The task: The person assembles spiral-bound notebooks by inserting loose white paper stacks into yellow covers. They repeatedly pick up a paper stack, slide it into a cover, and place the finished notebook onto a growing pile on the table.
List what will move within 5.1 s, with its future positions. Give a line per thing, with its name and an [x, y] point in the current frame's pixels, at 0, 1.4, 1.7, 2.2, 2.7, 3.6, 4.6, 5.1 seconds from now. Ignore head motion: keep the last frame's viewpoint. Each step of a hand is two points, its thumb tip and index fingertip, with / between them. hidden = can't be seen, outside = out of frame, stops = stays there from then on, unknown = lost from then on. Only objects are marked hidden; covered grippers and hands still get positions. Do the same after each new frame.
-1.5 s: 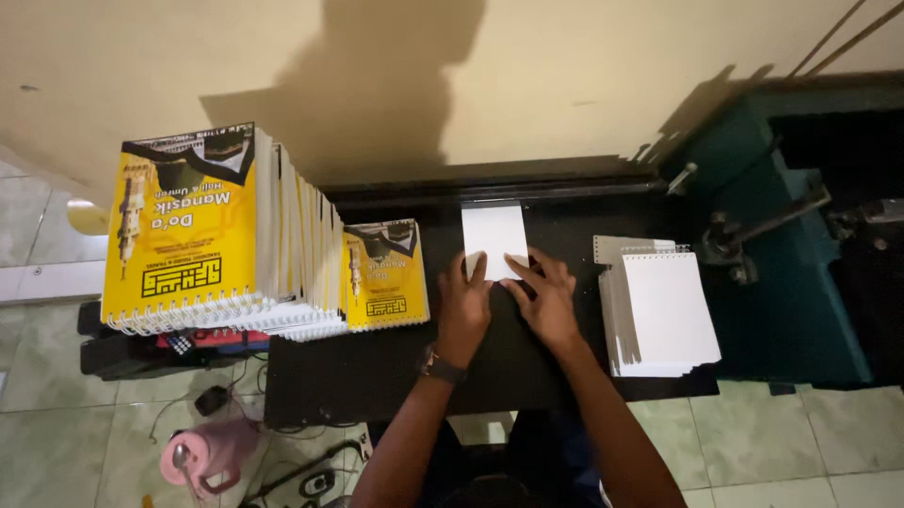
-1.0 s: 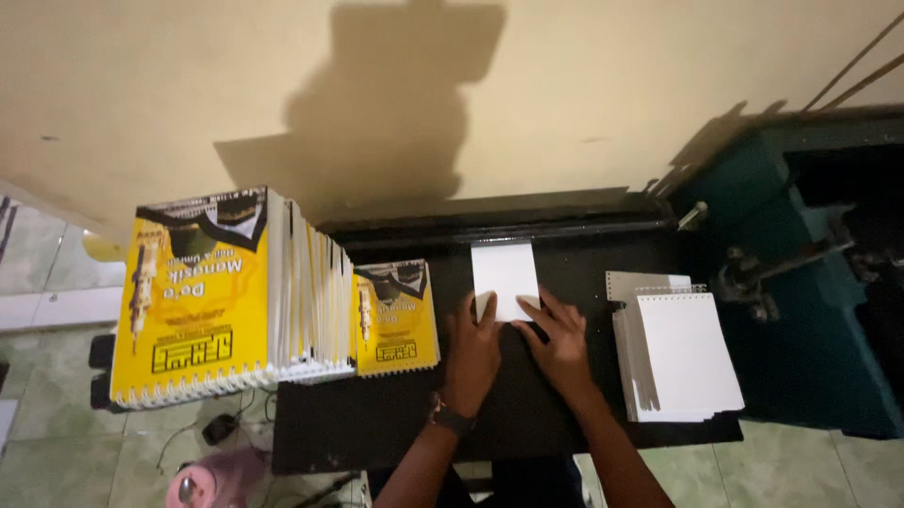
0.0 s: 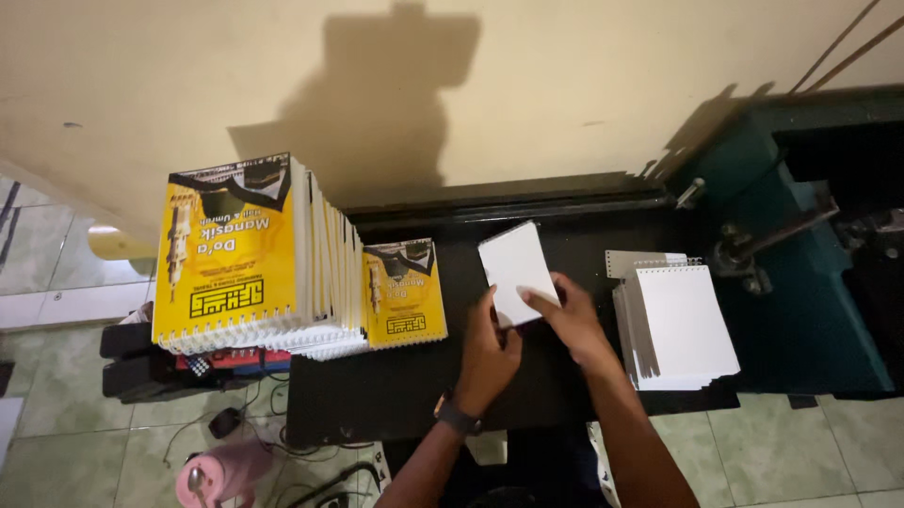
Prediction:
spiral notebook with yellow cover: [518, 274] [561, 371] [556, 377] [560, 363] [566, 347] [529, 424] [510, 369] [462, 320]
left hand: [515, 341]/[495, 294] [511, 368]/[509, 357] [510, 370]/[495, 365] [509, 375]/[500, 365] [497, 370]/[490, 356] [512, 416]/[542, 422] [492, 417]/[469, 393] [371, 398]/[365, 362]
right hand: [520, 302]/[530, 286] [587, 380]/[598, 373] [575, 377]/[590, 373] [587, 372]/[600, 379] [594, 356]/[600, 367] [615, 335]/[628, 309] [563, 380]/[567, 359] [493, 338]/[486, 322]

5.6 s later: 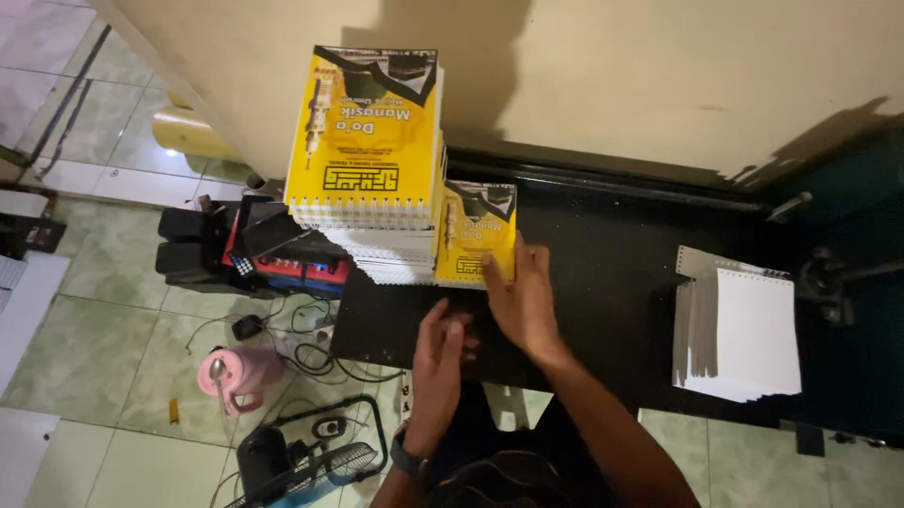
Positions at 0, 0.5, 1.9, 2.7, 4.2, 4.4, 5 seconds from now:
spiral notebook with yellow cover: [757, 332] [757, 332] [687, 348] [584, 398] [574, 291] [581, 269] [581, 230]
left hand: [455, 334]/[450, 309] [483, 316]/[447, 285] [583, 376]/[582, 356] [581, 370]/[581, 351] [540, 350]/[549, 324] [567, 302]/[551, 297] [553, 288]/[566, 255]
right hand: [489, 267]/[502, 247] [493, 266]/[491, 255] [642, 345]/[658, 321] [614, 350]/[596, 333] [578, 363]/[596, 316] [592, 326]/[594, 303] [593, 282]/[598, 261]

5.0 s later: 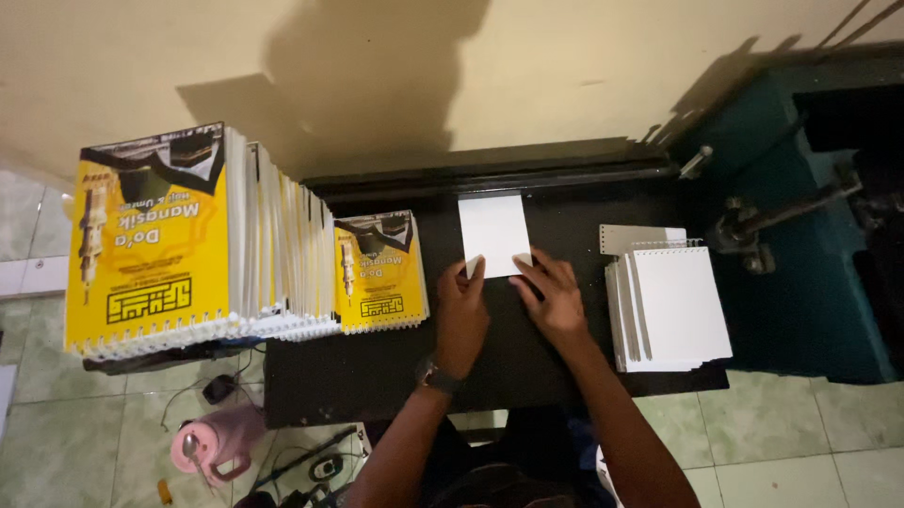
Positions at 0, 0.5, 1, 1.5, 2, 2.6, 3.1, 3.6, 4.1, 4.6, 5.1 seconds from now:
spiral notebook with yellow cover: [494, 234] [495, 231] [495, 233] [495, 234] [496, 233] [500, 241] [567, 342] [561, 360] [552, 362] [549, 368] [551, 371]
left hand: [479, 302]/[483, 266] [477, 293]/[480, 264] [479, 290]/[481, 267] [475, 296]/[481, 268] [475, 292]/[478, 266] [479, 294]/[462, 265] [497, 352]/[502, 314] [502, 370]/[500, 358] [491, 364]/[497, 359] [495, 375]/[482, 372] [488, 374]/[492, 358]
right hand: [516, 287]/[515, 265] [521, 283]/[519, 265] [519, 283]/[516, 267] [520, 285]/[518, 270] [519, 283]/[518, 266] [510, 265]/[525, 257] [596, 346]/[601, 340] [577, 367]/[591, 346] [570, 369]/[590, 355] stops

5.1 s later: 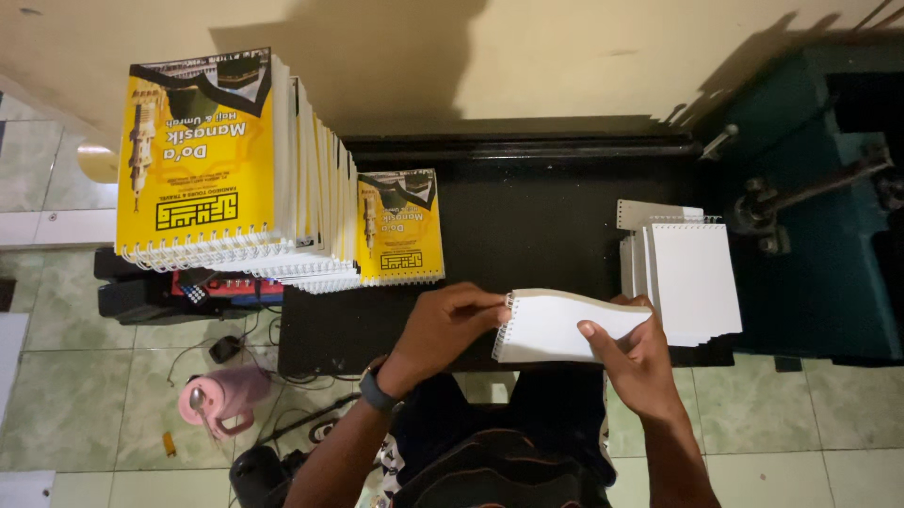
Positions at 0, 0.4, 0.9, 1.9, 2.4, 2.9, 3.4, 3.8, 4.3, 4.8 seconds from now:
spiral notebook with yellow cover: [568, 327] [563, 325] [563, 323] [565, 310] [520, 305] [511, 329] [510, 362] [515, 360] [504, 382] [511, 344]
left hand: [508, 323]/[511, 311] [505, 312]/[502, 305] [505, 312]/[499, 307] [494, 330]/[493, 319] [487, 300]/[540, 304] [491, 341]/[534, 331] [478, 410]/[494, 392] [496, 389]/[521, 341] [483, 406]/[516, 369] [488, 367]/[461, 313]
right hand: [588, 334]/[610, 319] [580, 345]/[602, 329] [579, 336]/[599, 317] [583, 318]/[601, 312] [496, 385]/[503, 352] [657, 289]/[685, 276] [549, 348]/[548, 315] [545, 347]/[549, 316] [535, 379]/[533, 356] [551, 397]/[549, 364]

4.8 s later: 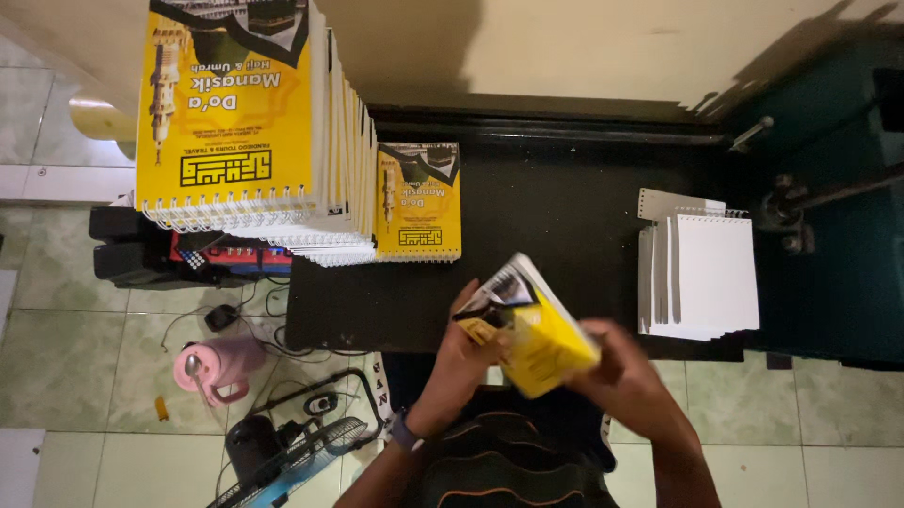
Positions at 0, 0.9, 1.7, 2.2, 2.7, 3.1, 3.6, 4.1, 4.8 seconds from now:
spiral notebook with yellow cover: [527, 326] [422, 198] stops
spiral notebook with white outer page: [716, 272] [716, 272] [716, 272] [701, 281] [529, 343] [529, 370] [533, 321] [529, 201] [531, 180]
left hand: [508, 347]/[479, 291] [372, 316]/[348, 284] [428, 331]/[390, 284] [466, 350]/[466, 320] [512, 329]/[523, 303] [523, 342]/[528, 316] [536, 302]/[529, 291] [520, 283]/[515, 254] [509, 241]/[515, 207]
right hand: [568, 381]/[566, 349] [441, 218]/[437, 188] [464, 223]/[481, 186] [655, 291]/[691, 263] [557, 343]/[577, 299] [527, 337]/[514, 312] [555, 290]/[546, 269] [538, 173]/[547, 155] [546, 232]/[549, 209]

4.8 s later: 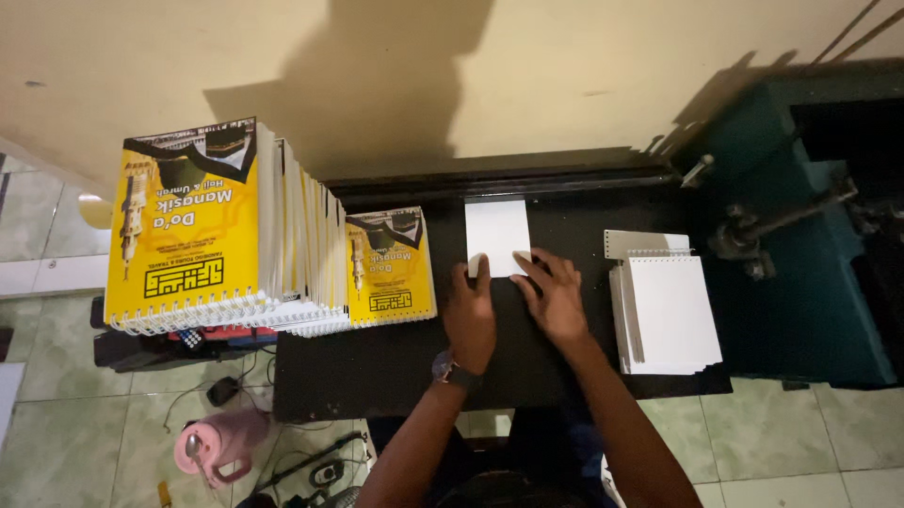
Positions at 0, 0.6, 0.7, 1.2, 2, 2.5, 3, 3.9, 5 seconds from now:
spiral notebook with white outer page: [497, 237] [495, 233] [495, 233] [498, 228] [497, 233] [546, 297] [577, 367] [561, 374] [558, 370]
left hand: [482, 298]/[483, 265] [488, 285]/[482, 264] [489, 283]/[482, 264] [489, 280]/[483, 262] [485, 283]/[477, 262] [489, 333]/[475, 300] [518, 364]/[526, 339] [517, 379]/[494, 376] [508, 370]/[499, 367]
right hand: [516, 285]/[516, 263] [517, 284]/[519, 261] [517, 285]/[517, 263] [519, 283]/[519, 262] [507, 270]/[530, 252] [581, 317]/[584, 305] [597, 372]/[611, 346] [584, 380]/[609, 362] [579, 375]/[602, 360]

